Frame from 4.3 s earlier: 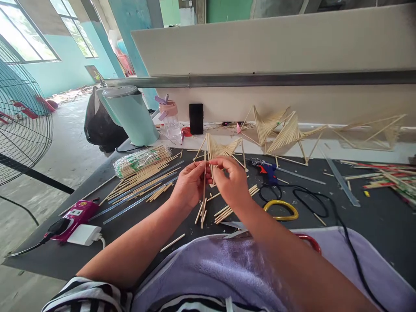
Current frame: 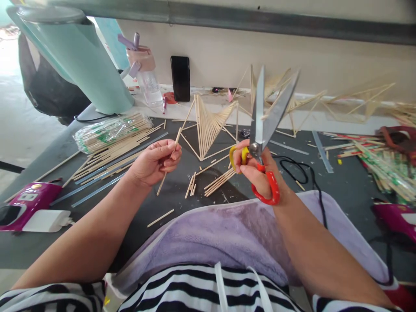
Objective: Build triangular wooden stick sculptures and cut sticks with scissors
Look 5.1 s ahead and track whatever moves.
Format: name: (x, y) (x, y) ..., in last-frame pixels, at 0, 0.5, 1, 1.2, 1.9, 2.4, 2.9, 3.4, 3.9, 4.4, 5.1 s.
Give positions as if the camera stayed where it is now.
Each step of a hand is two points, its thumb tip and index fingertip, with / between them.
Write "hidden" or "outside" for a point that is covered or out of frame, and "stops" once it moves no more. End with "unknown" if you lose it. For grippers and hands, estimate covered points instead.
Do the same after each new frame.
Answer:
scissors with red and yellow handles: (258, 151) (253, 151) (256, 149) (244, 156) (220, 172) (221, 170) (219, 169) (217, 171) (217, 172) (216, 175) (215, 176)
long wooden stick: (170, 160) (171, 162) (172, 163) (173, 166) (178, 164) (181, 164) (180, 163) (183, 167) (184, 167) (183, 168) (180, 175)
left hand: (177, 148)/(178, 152) (178, 148)/(176, 153) (180, 149)/(178, 154) (181, 152)/(182, 156) (188, 157)/(187, 158) (191, 159)/(188, 161) (190, 155)/(189, 161) (193, 160)/(188, 165) (194, 162)/(191, 167) (194, 163)/(192, 166) (192, 167)/(194, 174)
right hand: (237, 166)/(238, 150) (234, 158)/(236, 148) (240, 165)/(241, 147) (233, 169)/(231, 155) (229, 181)/(215, 168) (230, 180)/(216, 166) (223, 178)/(211, 162) (225, 182)/(210, 163) (225, 183)/(209, 166) (223, 185)/(209, 172) (221, 185)/(209, 174)

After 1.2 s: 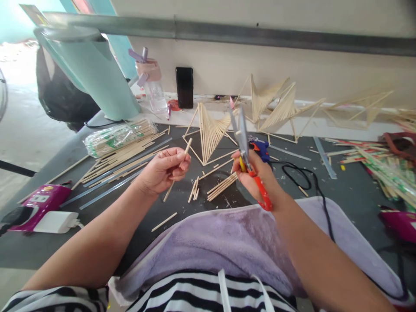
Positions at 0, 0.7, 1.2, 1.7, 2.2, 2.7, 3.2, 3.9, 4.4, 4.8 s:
scissors with red and yellow handles: (246, 160) (223, 176) (224, 175) (221, 174) (220, 175) (220, 176) (219, 179) stops
long wooden stick: (178, 170) (183, 168) (186, 168) (185, 167) (187, 171) (188, 171) (187, 172) (185, 179) (182, 178) (187, 176)
left hand: (186, 156)/(187, 161) (192, 161)/(191, 163) (195, 163)/(192, 166) (195, 160)/(193, 165) (197, 164)/(192, 169) (198, 166)/(195, 171) (198, 167)/(196, 170) (196, 171)/(198, 178) (197, 170)/(198, 179) (198, 167)/(198, 176)
right hand: (236, 173)/(233, 160) (232, 185)/(218, 173) (232, 184)/(219, 170) (226, 182)/(214, 166) (227, 186)/(213, 167) (228, 187)/(212, 170) (226, 189)/(212, 176) stops

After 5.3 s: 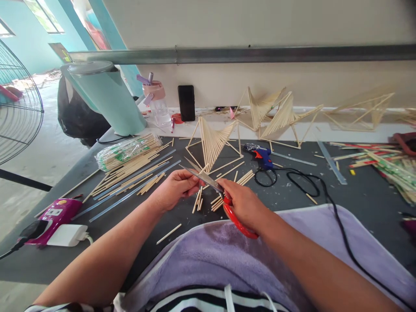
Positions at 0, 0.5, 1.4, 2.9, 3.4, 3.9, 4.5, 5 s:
scissors with red and yellow handles: (222, 192) (221, 191) (223, 192) (264, 160) (273, 156) stops
triangular wooden stick sculpture: (213, 142) (213, 142) (213, 142) (213, 142) (213, 140) (211, 146) (208, 150) (208, 150)
left hand: (201, 177)/(202, 186) (200, 180)/(203, 188) (201, 176)/(202, 185) (194, 136)/(194, 127) (205, 124)/(204, 129) unknown
right hand: (226, 201)/(217, 194) (225, 200)/(216, 192) (227, 200)/(215, 190) (254, 172)/(254, 158) (259, 170)/(260, 156) (259, 172)/(262, 157) (260, 171)/(264, 156) (262, 170)/(264, 156)

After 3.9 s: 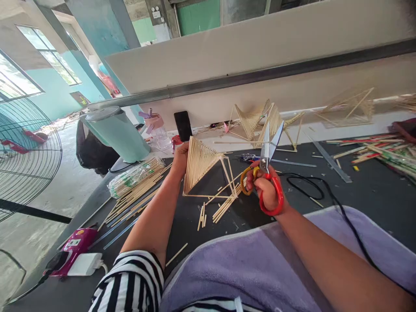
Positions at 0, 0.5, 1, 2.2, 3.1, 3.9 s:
long wooden stick: hidden hidden hidden (223, 171) (235, 146) (232, 148)
triangular wooden stick sculpture: (207, 163) (207, 167) (207, 167) (196, 147) (212, 121) (213, 124)

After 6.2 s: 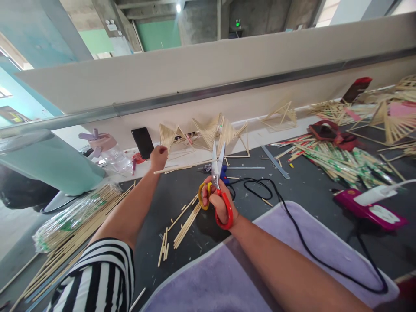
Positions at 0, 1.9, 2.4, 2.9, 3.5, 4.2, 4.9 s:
long wooden stick: (184, 167) (187, 169) (188, 168) (187, 166) (203, 164) (205, 160) hidden
left hand: (170, 153)/(169, 150) (225, 153)/(224, 154) (225, 153)/(225, 149) (222, 154)/(224, 151) (194, 168)/(197, 161) (141, 222)/(149, 214) (171, 244)/(182, 241)
right hand: (209, 199)/(208, 183) (210, 198)/(208, 181) (210, 197)/(208, 181) (210, 197)/(208, 181) (208, 198)/(208, 184) (210, 203)/(211, 193) (207, 200)/(205, 185)

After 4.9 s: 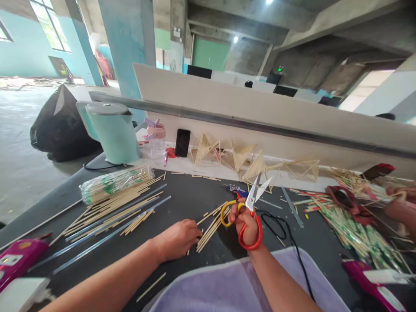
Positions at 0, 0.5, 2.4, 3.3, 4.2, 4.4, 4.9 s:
scissors with red and yellow handles: (249, 207) (246, 204) (243, 216) (236, 221) (240, 228) (238, 228) (229, 237)
long wooden stick: hidden hidden (259, 176) (218, 202) (206, 227) (198, 227) (193, 242)
left hand: (199, 240)/(206, 241) (200, 241)/(204, 235) outside (221, 220)/(222, 217) (227, 234)/(223, 229) (230, 230)/(224, 226) (222, 225)/(223, 238)
right hand: (239, 215)/(240, 202) (237, 215)/(238, 202) (235, 232)/(234, 215) (230, 239)/(227, 221) (230, 241)/(229, 227) (229, 242)/(228, 226) (232, 247)/(223, 232)

